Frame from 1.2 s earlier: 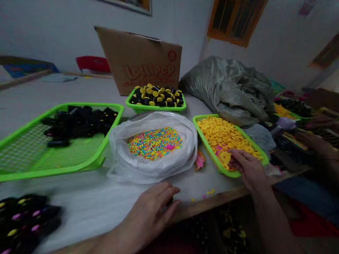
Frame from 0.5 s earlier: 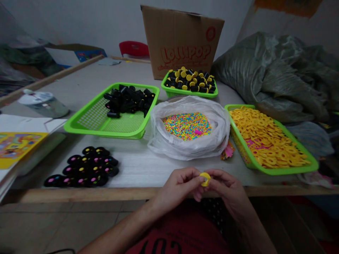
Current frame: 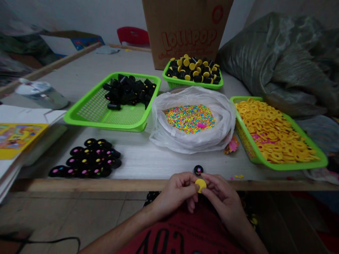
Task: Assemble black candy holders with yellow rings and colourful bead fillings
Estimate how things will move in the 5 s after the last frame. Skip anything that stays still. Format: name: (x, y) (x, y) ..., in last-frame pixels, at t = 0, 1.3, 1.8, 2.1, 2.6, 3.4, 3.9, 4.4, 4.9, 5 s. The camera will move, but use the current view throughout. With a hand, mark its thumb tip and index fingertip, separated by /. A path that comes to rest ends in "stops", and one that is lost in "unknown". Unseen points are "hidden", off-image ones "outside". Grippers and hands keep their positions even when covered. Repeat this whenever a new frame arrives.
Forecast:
yellow plastic ring cap: (200, 186) (200, 171) (204, 168) (208, 178) (213, 178) (205, 168) (208, 165) stops
black candy holder: (199, 170) hidden (201, 162) (208, 170) (212, 170) (198, 169) (200, 166) (200, 167) (201, 166) (202, 165)
left hand: (202, 188)/(202, 190) (201, 168)/(200, 169) (206, 171)/(203, 157) (208, 182)/(209, 159) (210, 182)/(214, 166) (205, 175)/(208, 168) (206, 174)/(207, 166) (208, 175)/(209, 166) (203, 175)/(210, 163) (204, 173)/(210, 163)
right hand: (203, 192)/(200, 179) (199, 177)/(198, 166) (206, 176)/(207, 163) (208, 180)/(209, 160) (209, 182)/(211, 163) (204, 172)/(207, 161) (208, 170)/(209, 161) (208, 174)/(208, 163) stops

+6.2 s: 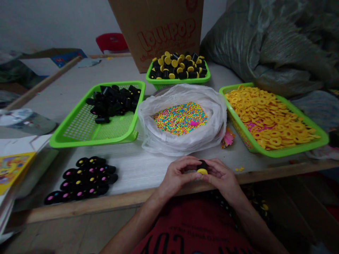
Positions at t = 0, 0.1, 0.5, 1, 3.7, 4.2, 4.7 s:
yellow plastic ring cap: (202, 171) (202, 170) (204, 170) (208, 178) hidden hidden hidden
black candy holder: (113, 179) (113, 179) (113, 179) (113, 179) hidden (99, 183) hidden
left hand: (202, 177)/(202, 166) (201, 176)/(202, 165) (203, 178)/(202, 157) (207, 183)/(207, 163) (92, 184)/(98, 174) (95, 180)/(110, 176) unknown
right hand: (202, 176)/(201, 162) (202, 176)/(200, 160) (206, 173)/(204, 157) (208, 182)/(207, 161) unknown

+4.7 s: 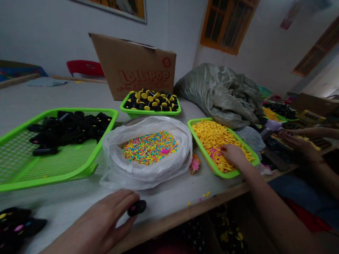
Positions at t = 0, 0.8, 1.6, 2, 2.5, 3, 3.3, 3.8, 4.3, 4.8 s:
yellow plastic ring cap: hidden (186, 176) (165, 207) (167, 217) (164, 225) (168, 215) (166, 207) (166, 207) (164, 209) (168, 201)
right hand: (222, 150)/(222, 150) (196, 182)/(190, 173) (173, 206)/(171, 205) (169, 219)/(170, 210) (166, 227)/(167, 222) (171, 225)/(167, 212) (169, 215)/(166, 204) (167, 215)/(166, 204) (163, 216)/(161, 205) (167, 209)/(166, 196)

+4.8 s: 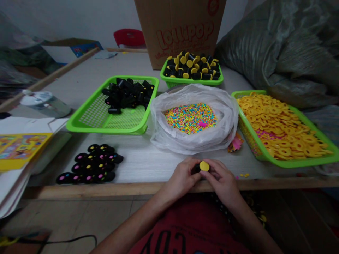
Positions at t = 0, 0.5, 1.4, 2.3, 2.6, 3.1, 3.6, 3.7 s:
yellow plastic ring cap: (204, 167) (205, 166) (201, 168) (204, 173) (209, 172) (210, 177) (208, 173) (206, 174)
black candy holder: (197, 168) (197, 168) (202, 161) (204, 165) (208, 164) (208, 169) (206, 164) (205, 165)
left hand: (202, 175)/(206, 165) (203, 174)/(205, 166) (201, 172)/(200, 155) (207, 178)/(206, 161) (210, 182)/(208, 159) (207, 182)/(209, 166) (208, 177)/(209, 160) (208, 177)/(207, 159)
right hand: (204, 173)/(203, 162) (203, 172)/(204, 162) (202, 175)/(205, 155) (207, 174)/(204, 159) (212, 172)/(210, 158) (207, 179)/(207, 162) (209, 172)/(208, 156) (211, 173)/(207, 157)

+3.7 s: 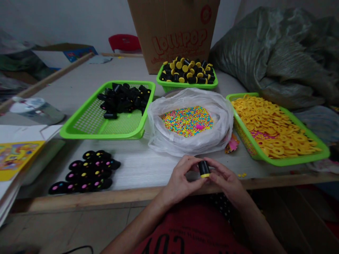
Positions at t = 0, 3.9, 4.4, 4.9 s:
black candy holder: (114, 165) hidden (204, 166) hidden
right hand: (210, 175)/(206, 159) (251, 162)/(246, 155) (270, 138)/(267, 138) (259, 146)/(253, 142)

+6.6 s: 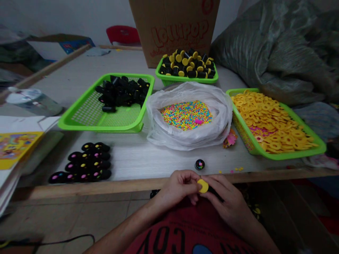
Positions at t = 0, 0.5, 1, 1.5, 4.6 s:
yellow plastic ring cap: (202, 186) (201, 164) (201, 163) (200, 169) hidden
left hand: (203, 185)/(202, 183) (200, 162)/(203, 161) (201, 161)/(201, 164) (201, 167)/(200, 166) (101, 125)/(107, 126)
right hand: (207, 192)/(201, 178) (202, 170)/(201, 160) (202, 170)/(200, 160) (201, 172)/(197, 163) unknown

